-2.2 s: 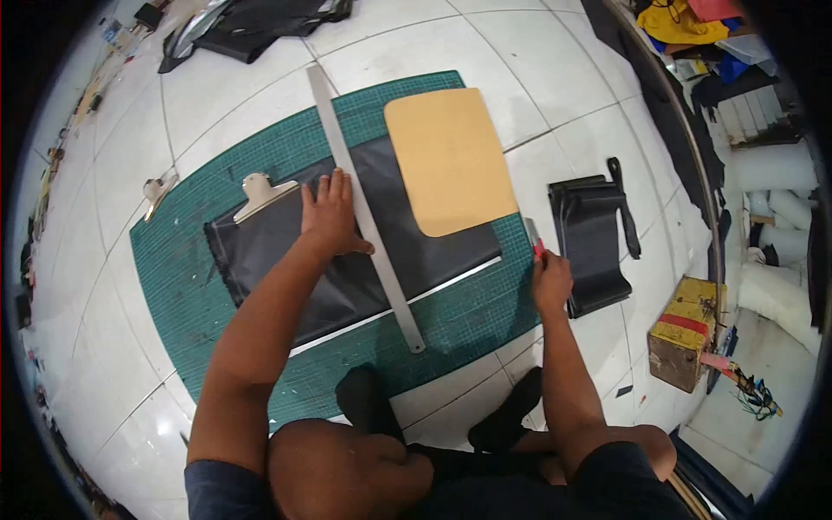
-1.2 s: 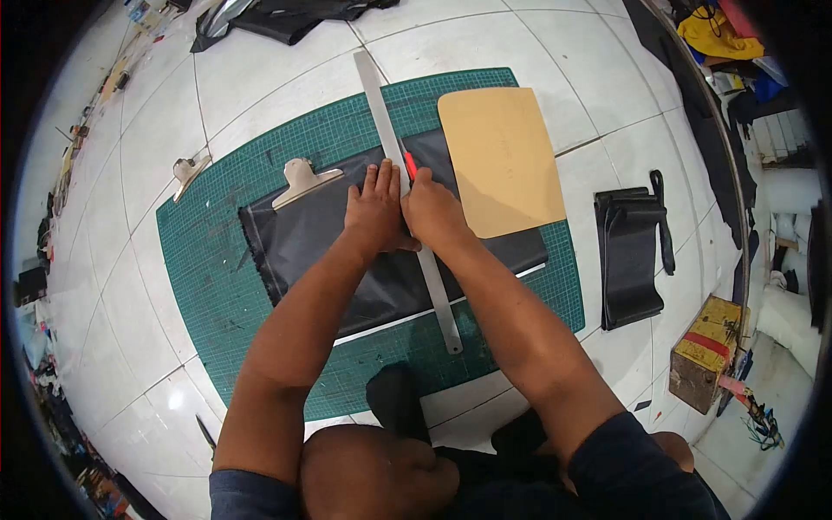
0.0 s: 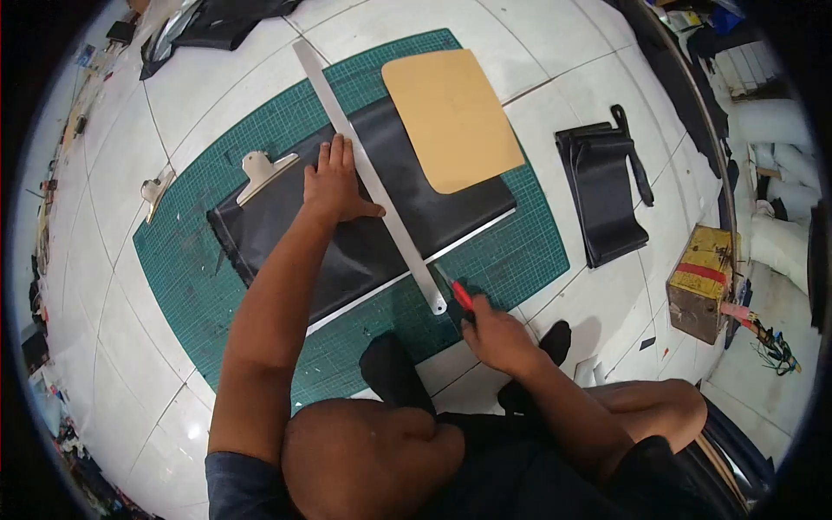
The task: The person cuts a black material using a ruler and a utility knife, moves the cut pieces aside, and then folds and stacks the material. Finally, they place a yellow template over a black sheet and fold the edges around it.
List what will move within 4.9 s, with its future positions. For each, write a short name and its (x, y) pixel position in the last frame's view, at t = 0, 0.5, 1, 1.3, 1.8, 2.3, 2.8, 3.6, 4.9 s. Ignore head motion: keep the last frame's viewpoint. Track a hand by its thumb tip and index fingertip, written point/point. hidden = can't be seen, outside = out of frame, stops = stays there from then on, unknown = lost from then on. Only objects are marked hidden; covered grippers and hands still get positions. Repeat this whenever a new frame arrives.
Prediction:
red utility knife: (460, 294) (514, 215) (533, 203) (571, 169) (660, 250) (633, 218) (436, 243) (490, 242) (443, 183)
long metal ruler: (374, 187) (374, 187) (374, 187) (374, 187) (374, 187) (374, 187) (364, 158) (411, 150) (411, 151)
large metal bulldog clip: (264, 175) (264, 175) (264, 175) (264, 175) (264, 175) (264, 175) (264, 175) (264, 175) (227, 161)
folded black sheet: (354, 234) (354, 234) (354, 234) (354, 234) (354, 234) (354, 234) (313, 233) (369, 201) (357, 196)
black rectangular material piece: hidden (446, 206) (444, 190) (479, 179) (613, 206) (603, 191) stops
left hand: (376, 217)/(345, 139) (380, 218)/(347, 139) (377, 218)/(345, 140) (377, 218)/(345, 139) (376, 218)/(344, 140) (379, 217)/(345, 142) (235, 242)/(217, 239) (291, 206)/(269, 199) (195, 132)/(198, 151)
right hand: (467, 324)/(478, 310) (478, 214)/(499, 219) (500, 197)/(521, 197) (542, 184)/(565, 180) (644, 241)/(652, 242) (602, 220)/(612, 229) (430, 279)/(447, 259) (475, 269)/(491, 256) (435, 202)/(450, 193)

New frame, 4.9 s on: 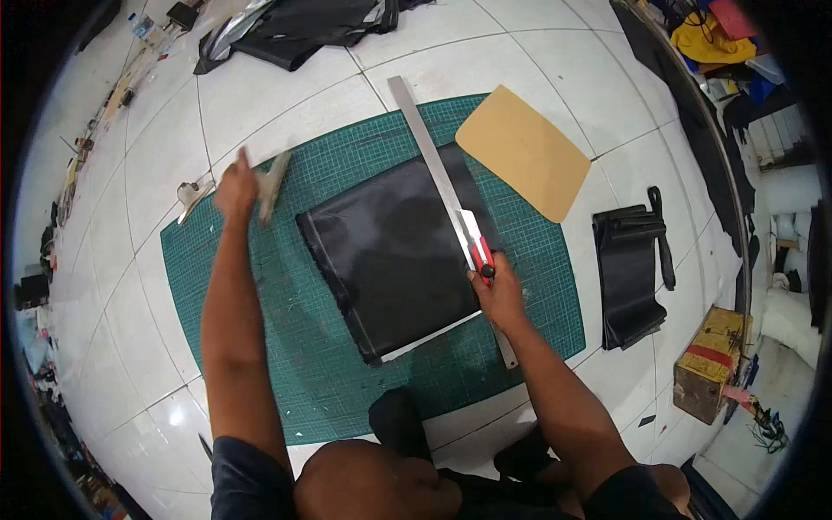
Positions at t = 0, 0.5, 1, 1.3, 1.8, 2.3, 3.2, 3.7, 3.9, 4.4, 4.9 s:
red utility knife: (481, 253) (499, 278) (495, 324) (455, 353) (549, 311) stops
long metal ruler: (456, 218) (460, 227) (441, 216) (392, 251) (398, 265) (393, 262) (379, 281) stops
yellow cardboard template: (523, 152) (523, 152) (523, 152) (523, 152) (523, 152) (534, 146) (452, 239) (466, 243) (462, 242) stops
large metal bulldog clip: (270, 186) (235, 237) stops
folded black sheet: (397, 253) (399, 260) (410, 256) (369, 318) stops
left hand: (243, 150)/(243, 169) (378, 276)/(366, 234) (384, 292)/(368, 233) (379, 282)/(360, 235) (401, 270)/(378, 213) (403, 269)/(381, 209) (386, 267)/(361, 214) (391, 271)/(372, 215) (394, 272)/(373, 217) stops
right hand: (471, 274)/(487, 267) (479, 298)/(503, 288) (476, 348)/(494, 338) (438, 373)/(460, 362) (552, 283)/(571, 283) (565, 191)/(565, 193) (456, 306)/(450, 309) (510, 284)/(528, 278) (503, 284)/(519, 275) stops

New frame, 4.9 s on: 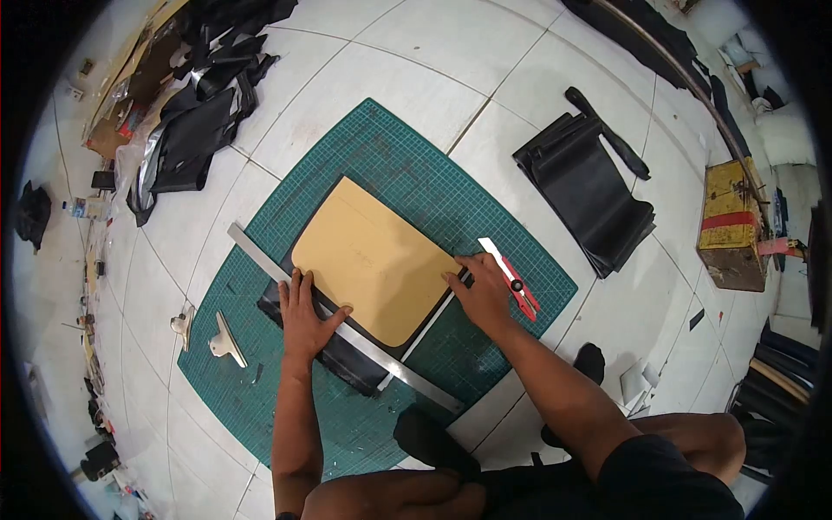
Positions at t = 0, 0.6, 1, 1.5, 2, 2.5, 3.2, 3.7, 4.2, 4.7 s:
long metal ruler: (341, 328) (341, 328) (341, 328) (330, 320) (332, 314) (336, 313) stops
yellow cardboard template: (373, 260) (372, 260) (376, 257) (372, 256) (376, 259) (376, 259) (376, 259) (376, 259) (376, 259) (383, 234)
left hand: (348, 311)/(307, 274) (347, 311)/(309, 276) (347, 311)/(309, 272) (338, 315)/(295, 277) (340, 329)/(287, 287) (338, 326)/(289, 280) (338, 328)/(293, 280) (341, 328)/(291, 278) stops
right hand: (447, 278)/(457, 261) (421, 289)/(427, 263) (349, 288)/(337, 259) (359, 293)/(333, 259) (365, 303)/(327, 263) (365, 303)/(325, 263) (367, 305)/(325, 263) (368, 304)/(326, 264) (367, 305)/(325, 264) (373, 272)/(338, 236)

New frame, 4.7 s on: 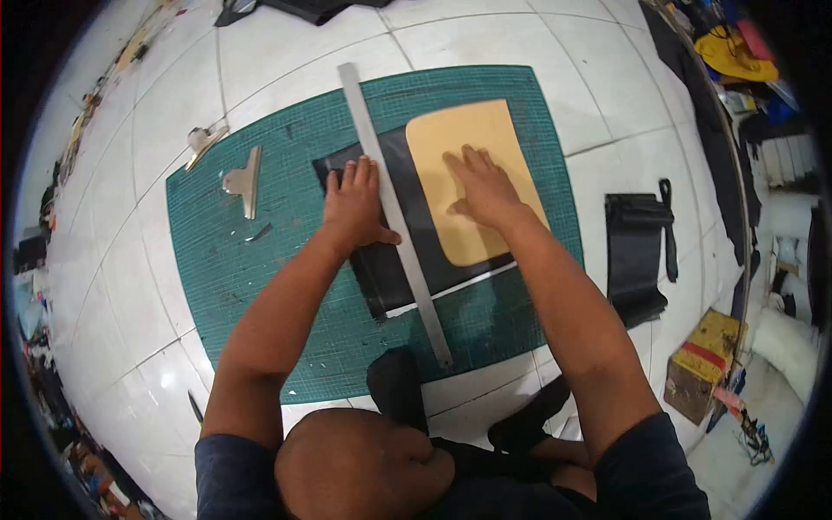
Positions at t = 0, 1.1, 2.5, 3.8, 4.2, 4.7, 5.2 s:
red utility knife: hidden (393, 163) (451, 336) (561, 258) (661, 215) (748, 314) (660, 318)
yellow cardboard template: (474, 179) (499, 145) stops
folded black sheet: (413, 227) (413, 227) (413, 227) (413, 227) (413, 227) (413, 227) (362, 230)
black rectangular material piece: hidden hidden hidden (472, 240) (580, 238) (712, 248) (636, 261)
left hand: (395, 243)/(370, 162) (394, 241)/(370, 161) (393, 242)/(372, 160) (395, 244)/(371, 160) (393, 243)/(371, 161) (393, 244)/(372, 161) (361, 245)/(323, 223)
right hand: (457, 205)/(450, 153) (395, 196)/(409, 181) (460, 372)/(468, 356) (531, 259)/(552, 257) (635, 240)/(652, 225) (738, 304)/(739, 304) (646, 310)/(650, 320)

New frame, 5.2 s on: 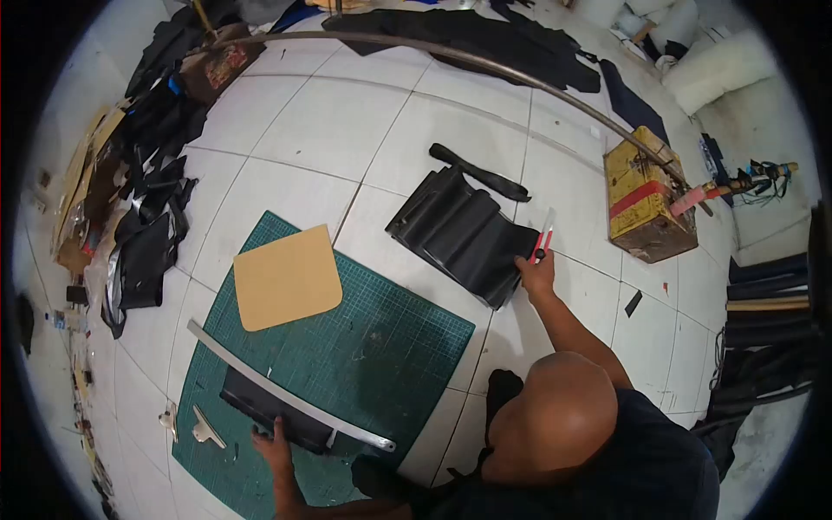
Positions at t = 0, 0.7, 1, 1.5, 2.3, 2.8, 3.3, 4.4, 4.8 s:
red utility knife: (541, 242) (516, 258) (488, 290) (485, 328) (501, 337) stops
folded black sheet: (273, 411) (278, 404) (273, 411) outside hidden hidden hidden outside outside
left hand: (278, 420)/(255, 422) (285, 412)/(286, 414) (271, 424)/(272, 421) outside (207, 443)/(196, 433) (430, 272)/(421, 250) (439, 245)/(430, 219) (424, 243)/(396, 230) (421, 243)/(395, 233)
right hand: (514, 257)/(532, 255) (491, 282)/(502, 265) (471, 318)/(476, 304) (486, 349)/(491, 336) (516, 291)/(529, 283) (525, 249)/(534, 247) (487, 219)/(481, 194) (451, 202)/(429, 186) (447, 206)/(423, 190)

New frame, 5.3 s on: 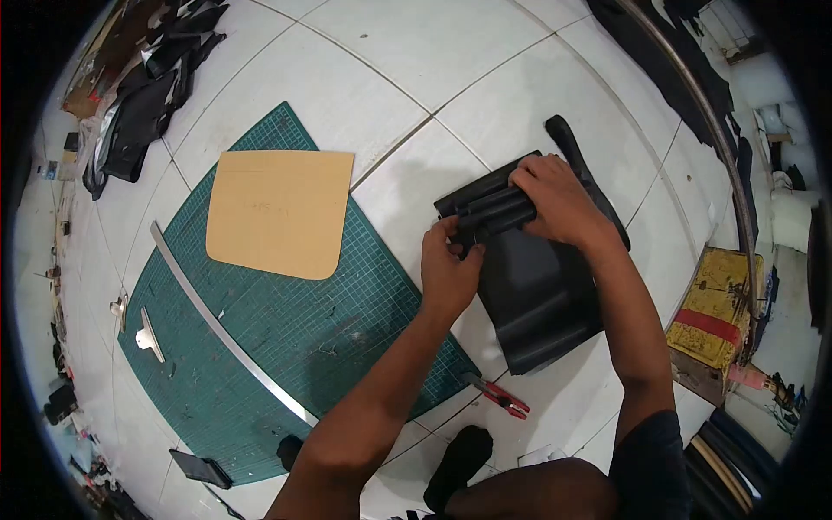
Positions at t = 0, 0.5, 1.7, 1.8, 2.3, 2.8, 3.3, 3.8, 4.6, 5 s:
black rectangular material piece: (524, 263) (524, 263) (523, 268) (523, 268) (523, 269) (525, 268) (529, 274) (594, 314) (194, 411) (197, 412)
stack of black material pieces: (524, 263) (524, 263) (523, 268) (523, 268) (523, 269) (525, 268) (529, 274) (594, 314) (194, 411) (197, 412)
left hand: (478, 246)/(453, 218) (482, 247)/(459, 222) (481, 288)/(462, 242) (481, 288)/(463, 243) (481, 289)/(463, 242) (479, 294)/(460, 243) (487, 294)/(460, 248) (545, 349)/(542, 314) (167, 443)/(160, 431) (179, 446)/(161, 430)
right hand: (531, 221)/(516, 182) (534, 220)/(520, 187) (538, 231)/(510, 194) (535, 233)/(509, 190) (535, 233)/(509, 194) (537, 233)/(511, 195) (564, 252)/(550, 229) (703, 367)/(717, 332) (204, 426)/(202, 403) (222, 432)/(206, 398)

